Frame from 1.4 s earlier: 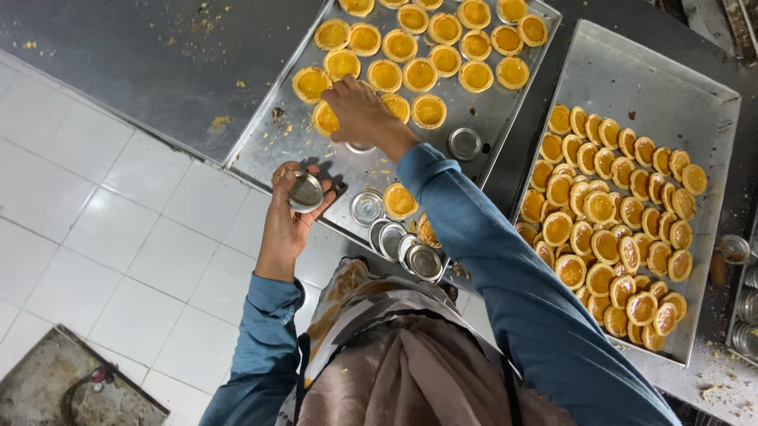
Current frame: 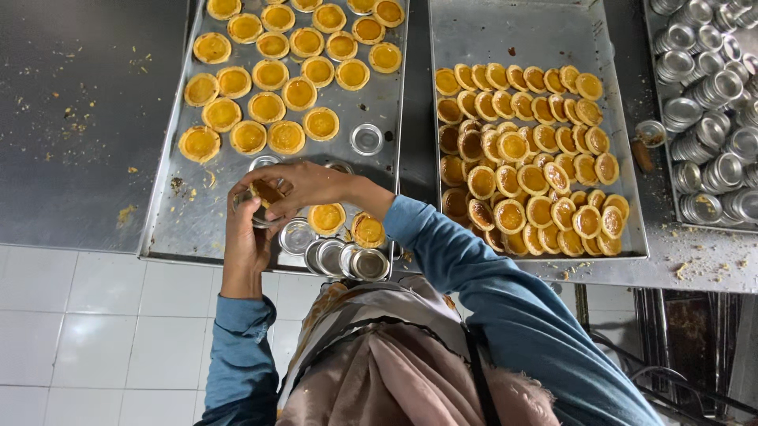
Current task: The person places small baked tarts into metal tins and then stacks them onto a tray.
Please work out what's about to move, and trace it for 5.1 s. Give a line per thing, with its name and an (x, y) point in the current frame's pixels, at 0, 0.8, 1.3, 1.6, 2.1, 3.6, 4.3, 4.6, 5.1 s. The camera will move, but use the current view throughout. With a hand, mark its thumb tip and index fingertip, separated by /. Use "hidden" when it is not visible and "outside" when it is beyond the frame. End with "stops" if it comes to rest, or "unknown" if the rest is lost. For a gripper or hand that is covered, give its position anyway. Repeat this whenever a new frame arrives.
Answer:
stack of round metal tart tins: (256, 208) (252, 219) (231, 241) (240, 247) (280, 216) (268, 222) stops
small yellow baked tart: (267, 192) (435, 137) (468, 104) hidden hidden hidden hidden hidden hidden
small yellow baked tart: (321, 123) (321, 123) (321, 123) (319, 123) (292, 190) (561, 144) (543, 127) (540, 133) (536, 143)
left hand: (259, 198)/(249, 183) (227, 209)/(246, 198) (210, 231)/(220, 223) (225, 238)/(230, 232) (276, 206)/(267, 196) (241, 212)/(263, 202) (242, 213)/(261, 204) (245, 211)/(263, 202) (242, 215)/(258, 206)
right hand: (265, 228)/(239, 187) (421, 159)/(420, 127) (450, 120)/(455, 94) (310, 145)/(304, 102) (295, 213)/(283, 173) (551, 159)/(565, 120) (531, 148)/(535, 113) (542, 152)/(510, 133) (538, 154)/(541, 118)

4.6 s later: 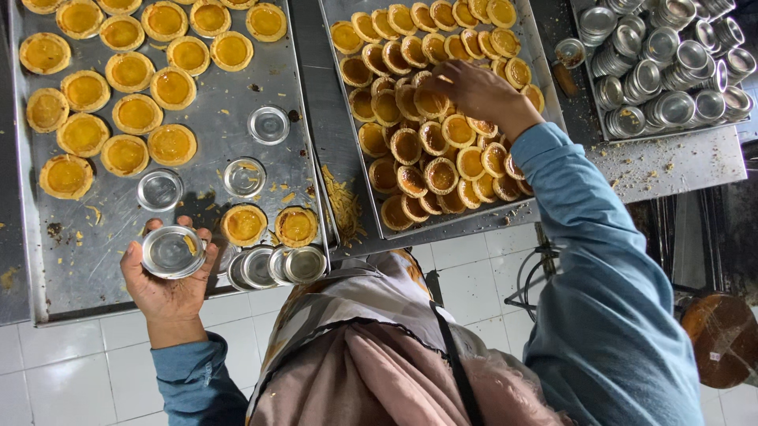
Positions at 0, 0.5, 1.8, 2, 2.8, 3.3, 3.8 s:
stack of round metal tart tins: (173, 252) (171, 257) (162, 262) (160, 265) (157, 266) (150, 275) (132, 298)
small yellow baked tart: (453, 81) (452, 91) hidden hidden (431, 103) (431, 103) hidden
left hand: (136, 251)/(157, 233) (133, 257)/(154, 239) (123, 262)/(146, 245) (122, 266)/(143, 249) (117, 268)/(140, 250) (110, 277)/(132, 259) (96, 307)/(113, 287)
right hand: (459, 101)/(421, 87) (454, 104)/(451, 62) (430, 103)/(424, 92) (426, 105)/(428, 92) (435, 99)/(434, 101) (447, 87)/(466, 88) (280, 76)/(294, 92)

